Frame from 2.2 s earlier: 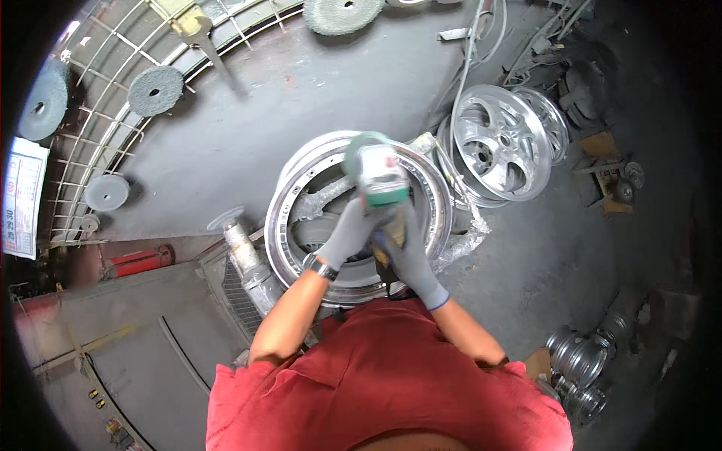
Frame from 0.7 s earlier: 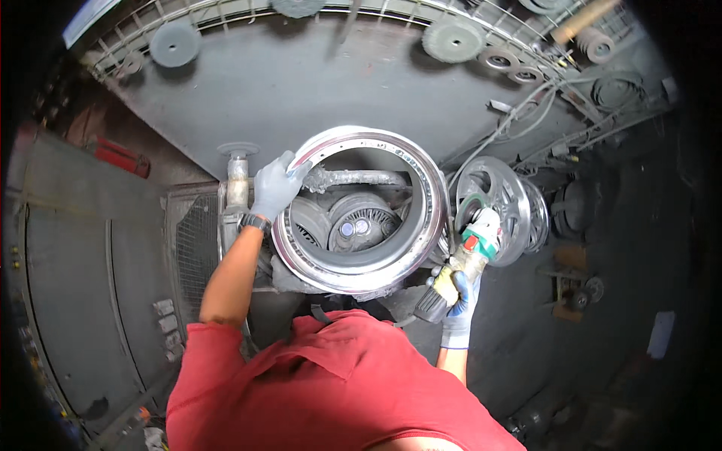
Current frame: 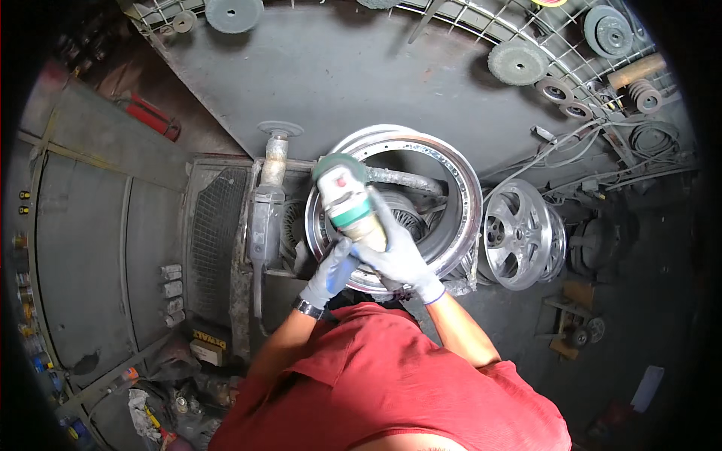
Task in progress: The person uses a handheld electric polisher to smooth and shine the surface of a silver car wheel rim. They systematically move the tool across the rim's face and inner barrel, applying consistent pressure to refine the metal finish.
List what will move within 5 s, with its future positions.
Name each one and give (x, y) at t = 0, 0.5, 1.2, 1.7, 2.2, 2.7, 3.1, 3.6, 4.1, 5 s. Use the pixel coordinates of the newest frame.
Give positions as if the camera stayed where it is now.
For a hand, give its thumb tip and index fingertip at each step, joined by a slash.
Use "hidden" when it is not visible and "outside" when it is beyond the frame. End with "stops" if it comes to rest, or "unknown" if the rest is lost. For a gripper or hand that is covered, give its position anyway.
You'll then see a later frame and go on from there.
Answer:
green and silver electric polisher: (352, 212) (426, 192) (420, 184) (458, 195) (447, 193) (424, 189) (475, 222) (334, 190) (495, 201) (339, 175)
left hand: (341, 239)/(356, 222) (430, 204)/(436, 194) (418, 192)/(429, 191) (461, 200)/(464, 202) (446, 199)/(449, 203) (422, 199)/(427, 195) (486, 227)/(479, 236) (322, 196)/(338, 174) (511, 185)/(511, 205) (316, 164)/(338, 148)
right hand: (357, 250)/(373, 191) (412, 220)/(445, 185) (410, 216)/(440, 180) (447, 219)/(474, 195) (432, 217)/(461, 191) (415, 221)/(446, 186) (471, 235)/(474, 222) (351, 222)/(352, 169) (513, 215)/(490, 200) (361, 197)/(355, 156)

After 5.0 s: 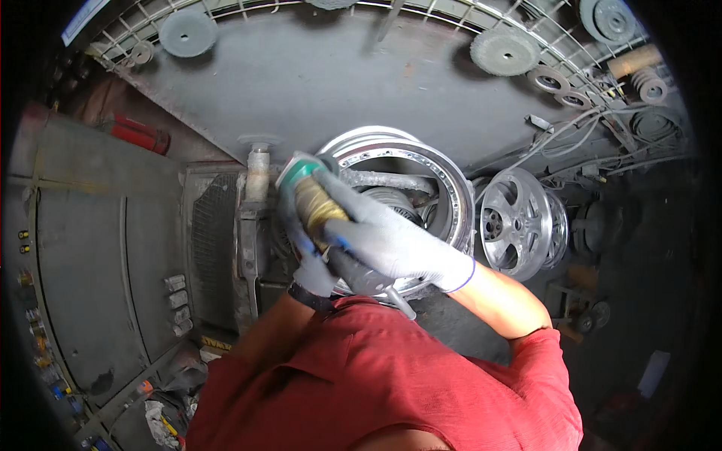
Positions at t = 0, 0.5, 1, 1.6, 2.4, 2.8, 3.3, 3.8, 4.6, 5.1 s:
green and silver electric polisher: (312, 197) (487, 227) (356, 193) (473, 227) (443, 214) (423, 207) (445, 228) (377, 194) (423, 211) (444, 224)
left hand: (289, 186)/(312, 164) (506, 214)/(501, 230) (336, 195)/(365, 195) (489, 226)/(483, 234) (443, 224)/(445, 221) (422, 222)/(427, 211) (444, 241)/(449, 234) (383, 215)/(388, 194) (420, 230)/(427, 219) (441, 240)/(449, 233)
right hand: (332, 225)/(327, 175) (503, 246)/(482, 225) (374, 248)/(382, 186) (462, 256)/(474, 233) (422, 245)/(453, 221) (401, 238)/(434, 212) (418, 247)/(449, 233) (375, 231)/(408, 191) (396, 236)/(430, 214) (419, 244)/(450, 229)

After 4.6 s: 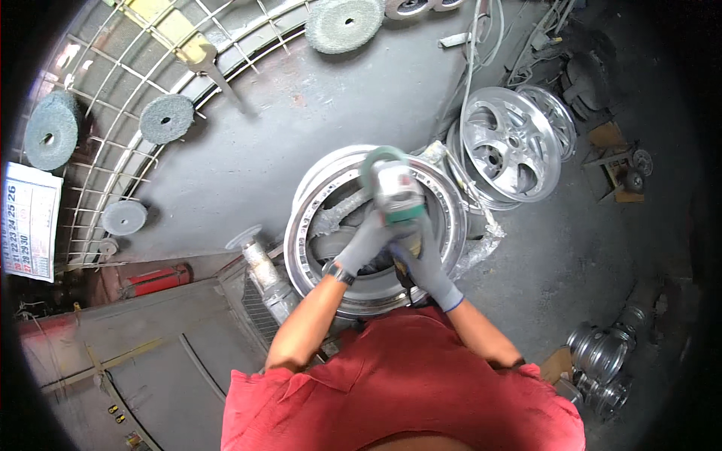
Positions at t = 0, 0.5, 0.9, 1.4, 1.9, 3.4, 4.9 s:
green and silver electric polisher: (403, 210) (429, 208) (487, 233) (504, 230) (405, 224) (318, 275) (360, 193)
left hand: (409, 229)/(412, 212) (436, 225)/(442, 210) (435, 241)/(432, 233) (306, 214)/(292, 220) (327, 302)/(315, 303) (317, 279)/(338, 247) (347, 175)/(369, 165)
right hand: (392, 249)/(412, 207) (416, 244)/(438, 209) (467, 264)/(482, 240) (494, 267)/(489, 235) (407, 264)/(403, 216) (350, 298)/(326, 243) (375, 222)/(368, 173)

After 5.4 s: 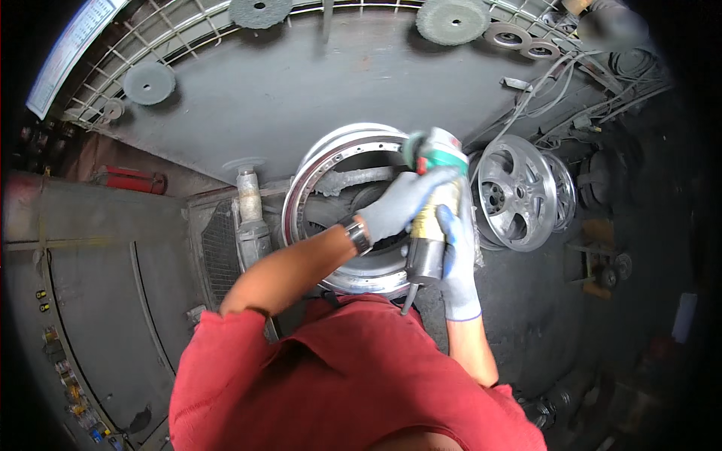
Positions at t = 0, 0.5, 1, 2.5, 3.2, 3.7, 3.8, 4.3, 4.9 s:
green and silver electric polisher: (438, 186) (342, 193) (448, 198) (398, 193) (355, 195) (434, 220) (408, 202) (441, 233) (415, 190)
left hand: (444, 172)/(448, 181) (330, 198)/(359, 191) (459, 197)/(458, 204) (402, 211)/(404, 197) (358, 212)/(361, 193) (428, 233)/(435, 225) (405, 221)/(412, 204) (441, 247)/(446, 238) (416, 202)/(423, 194)
right hand: (442, 208)/(445, 181) (363, 241)/(370, 180) (436, 223)/(447, 203) (393, 234)/(426, 194) (368, 234)/(391, 186) (405, 242)/(421, 228) (391, 232)/(413, 205) (410, 253)/(435, 239) (402, 225)/(433, 193)

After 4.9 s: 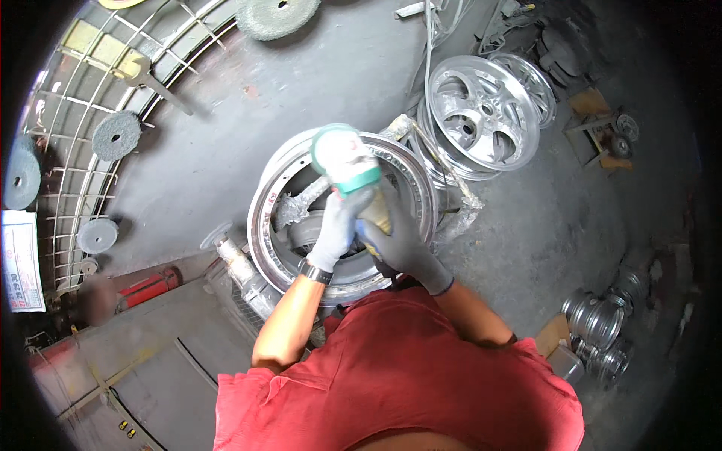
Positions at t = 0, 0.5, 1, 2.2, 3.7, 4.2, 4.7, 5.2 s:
green and silver electric polisher: (360, 183) (457, 225) (465, 195) (376, 180) (301, 235) (421, 191) (292, 225) (373, 171)
left hand: (368, 193)/(374, 179) (425, 223)/(418, 212) (271, 205)/(259, 211) (385, 195)/(391, 175) (319, 241)/(313, 216) (433, 201)/(439, 195) (285, 233)/(303, 210) (373, 163)/(390, 157)
right hand: (363, 226)/(378, 176) (448, 242)/(453, 224) (464, 232)/(449, 204) (374, 221)/(387, 168) (329, 263)/(311, 204) (411, 219)/(425, 189) (313, 258)/(306, 195) (380, 200)/(384, 155)

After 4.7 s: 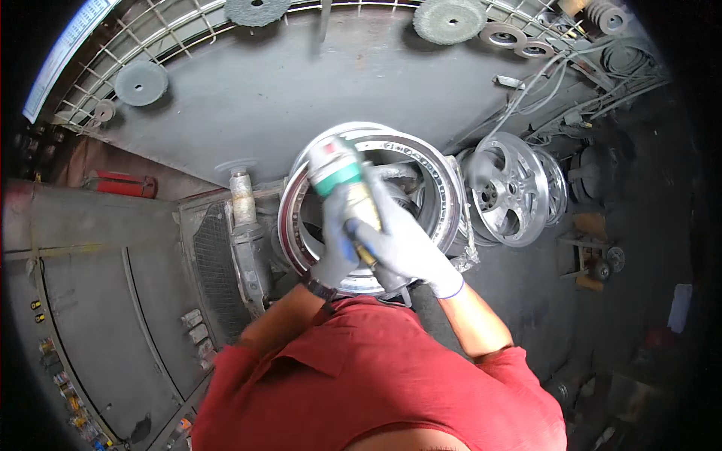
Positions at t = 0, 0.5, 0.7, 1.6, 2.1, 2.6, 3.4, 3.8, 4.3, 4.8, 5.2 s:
green and silver electric polisher: (346, 189) (437, 184) (469, 221) (303, 197) (482, 221) (363, 181) (430, 199) (373, 184) (393, 187) (441, 229) (470, 264)
left hand: (335, 193)/(357, 183) (439, 178)/(449, 181) (489, 219)/(481, 229) (282, 186)/(296, 164) (499, 204)/(496, 221) (353, 175)/(374, 173) (430, 205)/(433, 206) (375, 199)/(377, 180) (392, 202)/(397, 189) (440, 243)/(444, 237) (390, 196)/(390, 187)
right hand: (358, 226)/(375, 171) (441, 207)/(450, 177) (482, 233)/(469, 216) (317, 218)/(314, 173) (503, 228)/(476, 214) (375, 230)/(388, 173) (406, 237)/(443, 209) (377, 229)/(408, 184) (382, 225)/(420, 192) (410, 248)/(443, 237) (444, 284)/(464, 267)

